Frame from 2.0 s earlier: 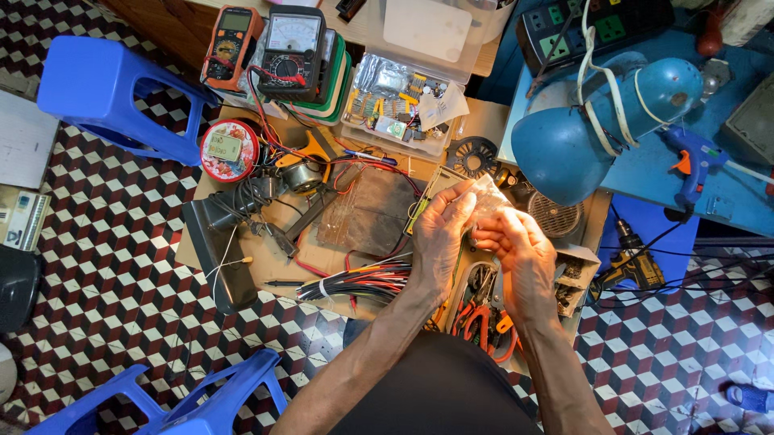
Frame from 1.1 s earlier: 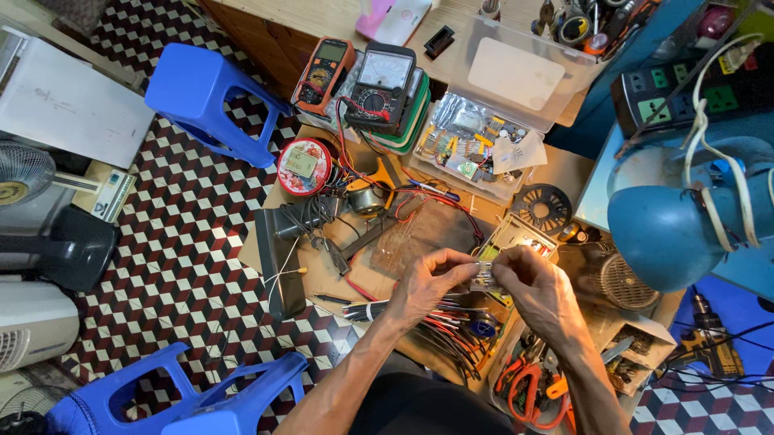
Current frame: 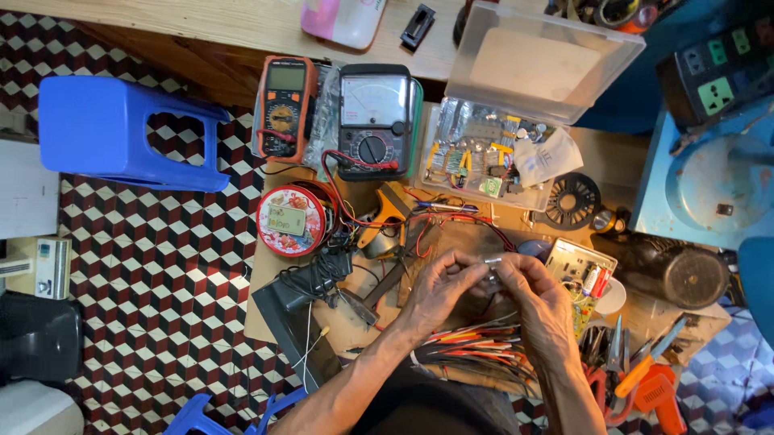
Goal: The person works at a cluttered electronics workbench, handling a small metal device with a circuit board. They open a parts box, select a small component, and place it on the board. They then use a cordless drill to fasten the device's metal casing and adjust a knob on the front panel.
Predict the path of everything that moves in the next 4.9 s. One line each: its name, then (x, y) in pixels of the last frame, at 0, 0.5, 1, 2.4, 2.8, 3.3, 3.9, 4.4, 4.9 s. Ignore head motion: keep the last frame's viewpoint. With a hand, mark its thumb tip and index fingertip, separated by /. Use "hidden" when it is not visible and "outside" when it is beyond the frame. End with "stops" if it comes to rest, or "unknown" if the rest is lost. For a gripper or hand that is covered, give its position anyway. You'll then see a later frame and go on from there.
small clear plastic bag of components: (491, 271) (540, 304) (581, 333) (587, 361) (589, 362) (593, 365) (590, 367) (543, 336) (458, 175)
left hand: (480, 272)/(483, 271) (521, 291)/(522, 289) (559, 323)/(553, 309) (566, 340)/(562, 336) (565, 339)/(565, 336) (570, 342)/(559, 334) (567, 341)/(558, 338) (527, 312)/(521, 306) (450, 165)/(448, 160)
right hand: (509, 270)/(501, 266) (553, 291)/(544, 287) (581, 319)/(578, 314) (596, 345)/(583, 333) (600, 344)/(587, 334) (598, 345)/(588, 337) (592, 345)/(587, 329) (573, 314)/(564, 308) (583, 327)/(575, 322)

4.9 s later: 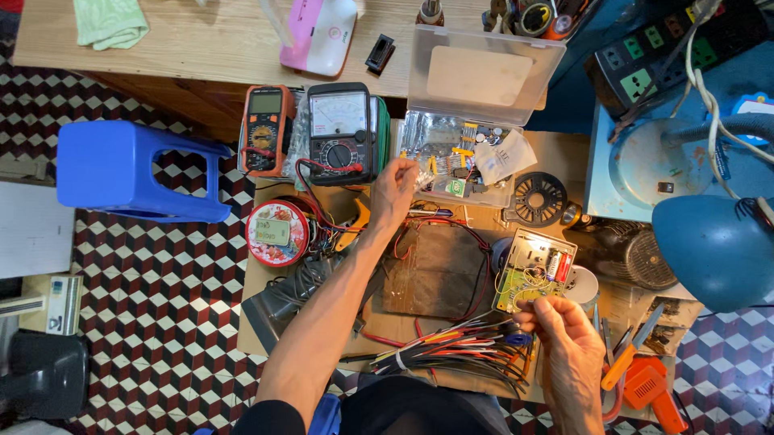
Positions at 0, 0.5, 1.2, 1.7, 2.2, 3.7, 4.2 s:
small clear plastic bag of components: (422, 176) (442, 164) (448, 180) stops
beige analog meter with exposed circuit board: (533, 274) (533, 274) (533, 274) (533, 274) (538, 288) (525, 296) (520, 296)
left hand: (416, 169)/(415, 165) (447, 192)/(449, 175) (477, 314)/(474, 304) (493, 313)/(480, 296) (504, 317)/(487, 298) (494, 328)/(485, 309) (491, 328)/(477, 310)
right hand: (545, 306)/(538, 303) (566, 343)/(562, 334) (573, 338)/(566, 331) (524, 325)/(520, 321) (524, 326)/(520, 322) (515, 334)/(526, 321) (512, 333)/(526, 322)

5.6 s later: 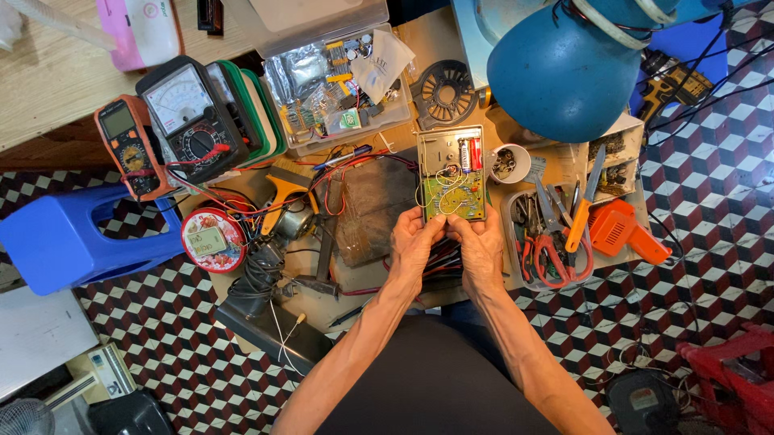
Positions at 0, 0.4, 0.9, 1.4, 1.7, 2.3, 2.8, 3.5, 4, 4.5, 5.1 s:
left hand: (439, 217)/(425, 209) (432, 217)/(419, 204) (439, 219)/(435, 212) (440, 216)/(437, 210) (441, 215)/(438, 209) (419, 182)/(418, 184) (430, 163)/(429, 162) (433, 163)/(423, 154) (432, 164)/(430, 155) (411, 170)/(395, 150) (420, 176)/(413, 163)
right hand: (454, 217)/(471, 197) (474, 225)/(492, 206) (455, 221)/(458, 208) (454, 218)/(455, 209) (453, 217)/(454, 208) (493, 207)/(495, 199) (487, 212)/(490, 203) (491, 220)/(496, 210) (498, 226)/(501, 218) (505, 223)/(505, 215) (495, 187)/(483, 179)

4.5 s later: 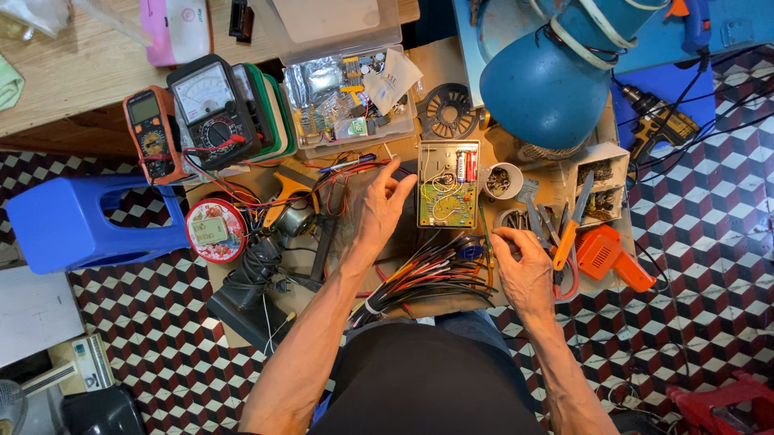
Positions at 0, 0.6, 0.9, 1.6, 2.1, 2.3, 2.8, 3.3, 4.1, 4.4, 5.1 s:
beige analog meter with exposed circuit board: (449, 185) (449, 181) (449, 182) (449, 186) (441, 188) (433, 185) (420, 179) (402, 190) (372, 200) (382, 199) (314, 219)
left hand: (411, 182)/(399, 164) (419, 190)/(415, 178) (424, 177)/(415, 169) (418, 175)/(417, 175) (400, 172)/(416, 178) (401, 166)/(407, 175) (406, 152)/(394, 157) (418, 176)/(407, 165) (360, 181)/(382, 181) (339, 174)/(401, 172) (271, 207)/(329, 182)
right hand: (495, 238)/(496, 232) (489, 205)/(478, 197) (490, 201)/(475, 196) (475, 205)/(470, 199) (475, 210)/(465, 195) (466, 214)/(461, 194) (453, 208)/(452, 185) (434, 211)/(433, 192) (575, 223)/(565, 232) (534, 248)/(551, 222) (447, 249)/(451, 223)

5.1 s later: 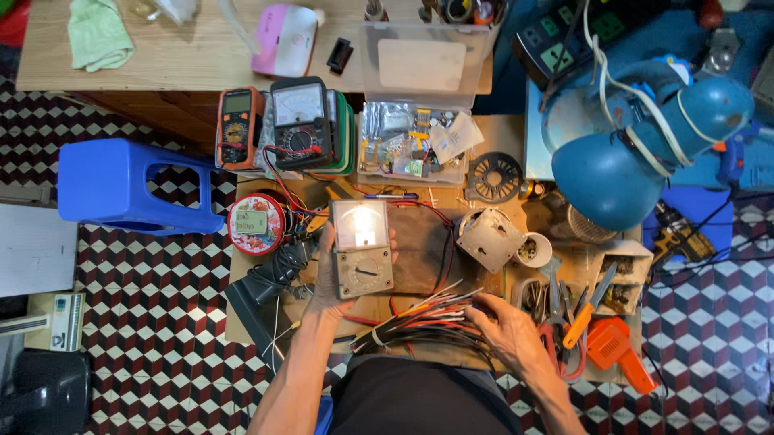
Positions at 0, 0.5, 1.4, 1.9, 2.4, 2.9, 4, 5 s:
beige analog meter with exposed circuit board: (362, 248) (447, 259) (477, 281) (439, 286) (423, 298) (353, 299) (335, 315) (336, 309)
gray meter back cover: (764, 87) (764, 87) (764, 87) outside outside (440, 274) (426, 245) (428, 244)
left hand: (329, 226)/(380, 218) (475, 247)/(463, 232) (484, 281)/(485, 259) (448, 263)/(436, 253) (421, 280)/(409, 276) (356, 280)/(341, 272) (336, 295)/(327, 287) (331, 291)/(332, 284)
right hand: (470, 309)/(477, 285) (462, 273)/(458, 245) outside outside/(773, 115) outside (469, 292)/(469, 281) (430, 270)/(437, 266) (422, 267)/(423, 260)

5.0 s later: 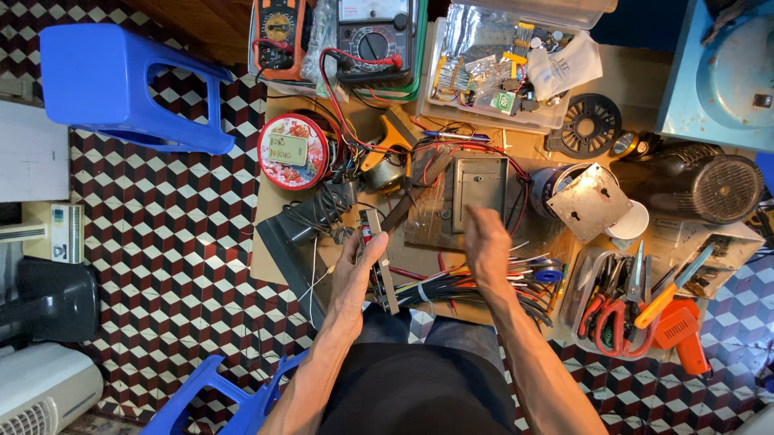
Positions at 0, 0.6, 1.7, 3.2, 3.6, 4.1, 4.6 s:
beige analog meter with exposed circuit board: (377, 260) (398, 248) (433, 232) (504, 227) (509, 233) (510, 231) (516, 232)
gray meter back cover: (479, 195) (486, 209) (573, 237) (571, 225) (531, 229) (566, 240) (530, 230)
left hand: (378, 242)/(371, 229) (390, 227)/(405, 229) (431, 208)/(452, 192) (473, 198)/(502, 193) (485, 206)/(514, 195) (489, 206)/(519, 200) (493, 243)/(484, 195)
right hand: (469, 220)/(470, 211) (510, 235)/(516, 232) (560, 268)/(562, 231) (560, 255)/(597, 212) (499, 247)/(554, 210) (535, 246)/(601, 215) (503, 240)/(573, 207)

